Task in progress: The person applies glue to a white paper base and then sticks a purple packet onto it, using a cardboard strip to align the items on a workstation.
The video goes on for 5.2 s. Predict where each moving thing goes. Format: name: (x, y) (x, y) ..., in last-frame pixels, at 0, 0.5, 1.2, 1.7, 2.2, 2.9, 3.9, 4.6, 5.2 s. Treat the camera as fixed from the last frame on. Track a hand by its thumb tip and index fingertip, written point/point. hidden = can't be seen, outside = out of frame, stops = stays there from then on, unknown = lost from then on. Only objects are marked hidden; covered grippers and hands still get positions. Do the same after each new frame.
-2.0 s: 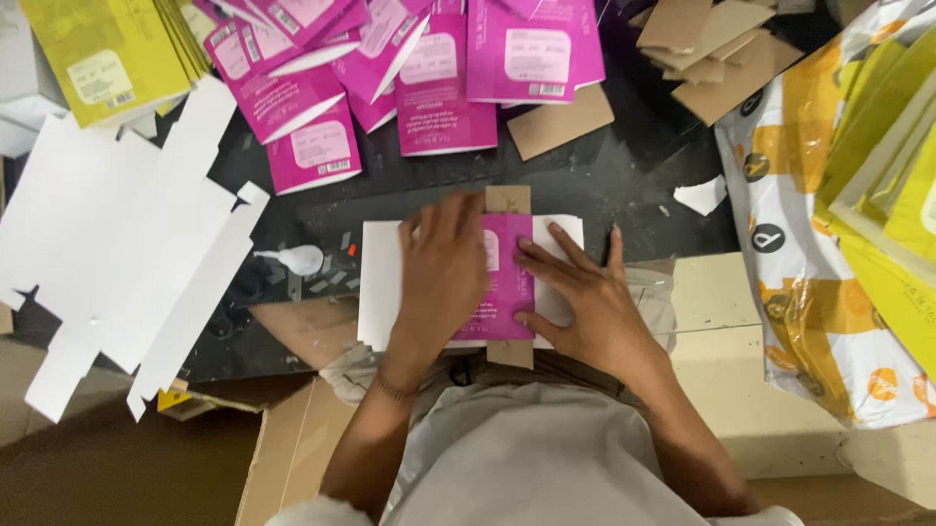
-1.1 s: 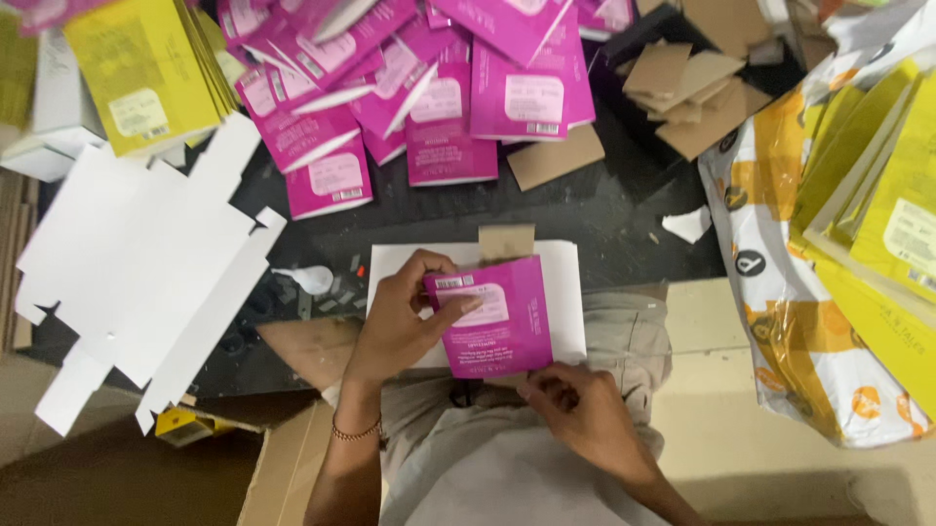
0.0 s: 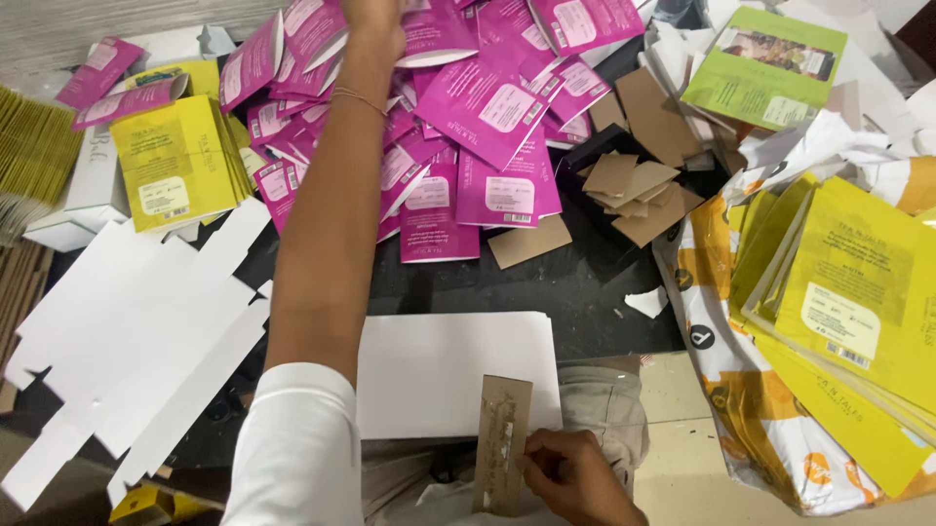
purple packet sheet with white inside: (453, 374) (453, 374) (453, 374) (453, 374) (455, 365) (451, 358) (421, 356) stops
brown cardboard strip: (502, 444) (508, 391) (435, 356) (433, 350) (429, 348) (435, 353) (485, 350) (479, 353) (480, 337)
left hand: (426, 4)/outside (423, 128)/(430, 155) (418, 348)/(420, 373) (416, 345)/(416, 371) (408, 343)/(412, 366) (417, 343)/(419, 368) (475, 353)/(475, 334) (471, 367)/(487, 347) (483, 379)/(489, 357)
right hand: (520, 459)/(526, 470) (518, 404)/(525, 423) (521, 354)/(533, 306) (516, 356)/(521, 304) (557, 380)/(542, 338) (476, 380)/(481, 319) (494, 368)/(488, 323) (493, 368)/(485, 324) (501, 381)/(487, 336)

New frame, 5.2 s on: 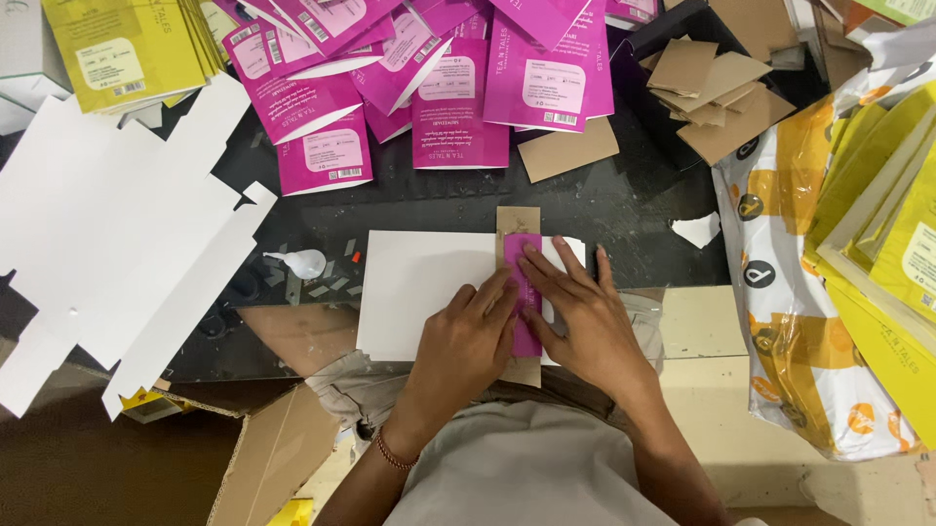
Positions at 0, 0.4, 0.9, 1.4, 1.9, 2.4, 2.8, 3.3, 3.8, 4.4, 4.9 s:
brown cardboard strip: (505, 263) (500, 294) stops
small white glue bottle: (304, 263) (304, 263) (304, 263) (345, 269) (434, 321) (435, 325) stops
left hand: (511, 313)/(519, 289) (440, 304)/(438, 278) (320, 258)/(229, 250) (353, 277)/(340, 248) (458, 319)/(452, 308) (468, 313)/(462, 320) (472, 314)/(466, 323) stops
right hand: (528, 314)/(515, 263) (530, 324)/(517, 262) (530, 325)/(516, 261) (527, 326)/(519, 272) (527, 334)/(525, 281) (524, 323)/(523, 293) (522, 325)/(525, 310) (532, 342)/(525, 310) stops

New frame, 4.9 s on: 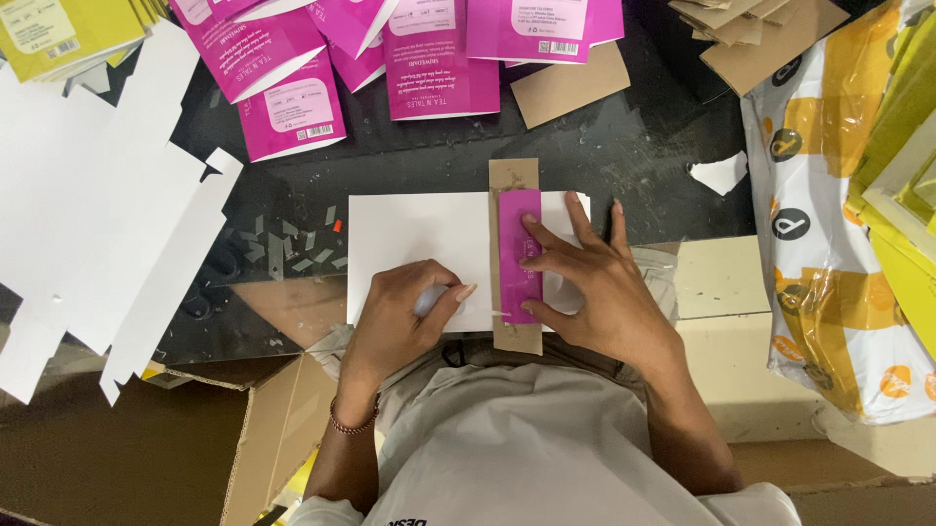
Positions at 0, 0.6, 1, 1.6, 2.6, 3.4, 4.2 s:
purple packet sheet with white inside: (446, 253) (446, 253) (446, 253) (470, 276) (460, 262) (444, 261) (430, 268)
small white glue bottle: (430, 301) (430, 301) (430, 301) (433, 265) (432, 207) (303, 205) (299, 228)
left hand: (465, 286)/(460, 298) (466, 286)/(461, 298) (467, 287)/(461, 299) (467, 244)/(458, 261) (465, 182)/(455, 201) (317, 213)/(309, 181) (320, 279)/(324, 260)
right hand: (531, 307)/(524, 275) (531, 308)/(524, 275) (531, 307)/(525, 274) (530, 307)/(523, 274) (531, 308)/(523, 273) (527, 306)/(516, 273) (512, 308)/(504, 272)

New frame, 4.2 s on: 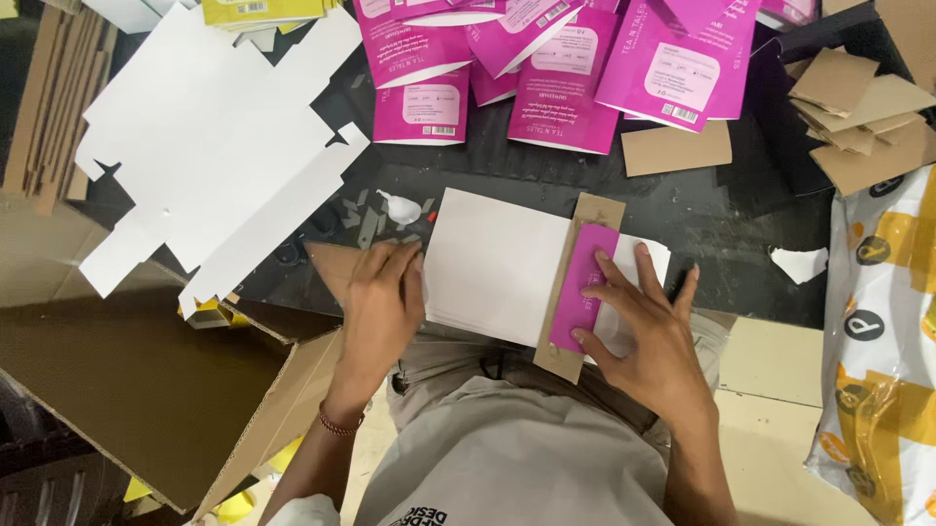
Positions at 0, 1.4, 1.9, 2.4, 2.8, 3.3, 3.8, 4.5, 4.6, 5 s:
purple packet sheet with white inside: (512, 275) (577, 278) (582, 283) (582, 284) (582, 285) (581, 283) (583, 286) (566, 273) (565, 271) (561, 281)
left hand: (411, 257)/(419, 241) (581, 293)/(587, 233) (571, 289)/(590, 242) (563, 294)/(589, 243) (560, 294)/(587, 245) (560, 297)/(586, 245) (564, 286)/(586, 243) (563, 304)/(584, 278) (561, 316)/(580, 289) (554, 349)/(571, 324)

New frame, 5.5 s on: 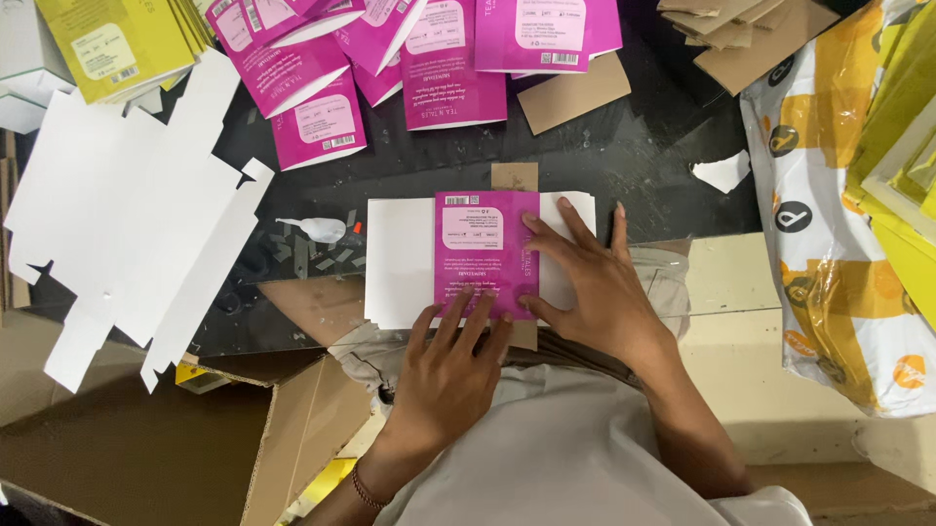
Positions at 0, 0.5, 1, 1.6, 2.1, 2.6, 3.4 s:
purple packet sheet with white inside: (487, 256) (488, 245) (517, 256) (480, 265) (484, 192) outside hidden
brown cardboard strip: (515, 177) (515, 177) (515, 177) (515, 177) (524, 290) (512, 222) (532, 201)
left hand: (494, 338)/(504, 316) (509, 278)/(507, 256) (505, 227)/(507, 204) (467, 225)/(454, 201) (423, 173)/(413, 187) outside outside
right hand: (523, 300)/(521, 245) (523, 303)/(523, 235) (521, 304)/(524, 237) (518, 300)/(530, 241) (529, 299)/(549, 296) (542, 289)/(561, 297) (555, 273)/(564, 285)

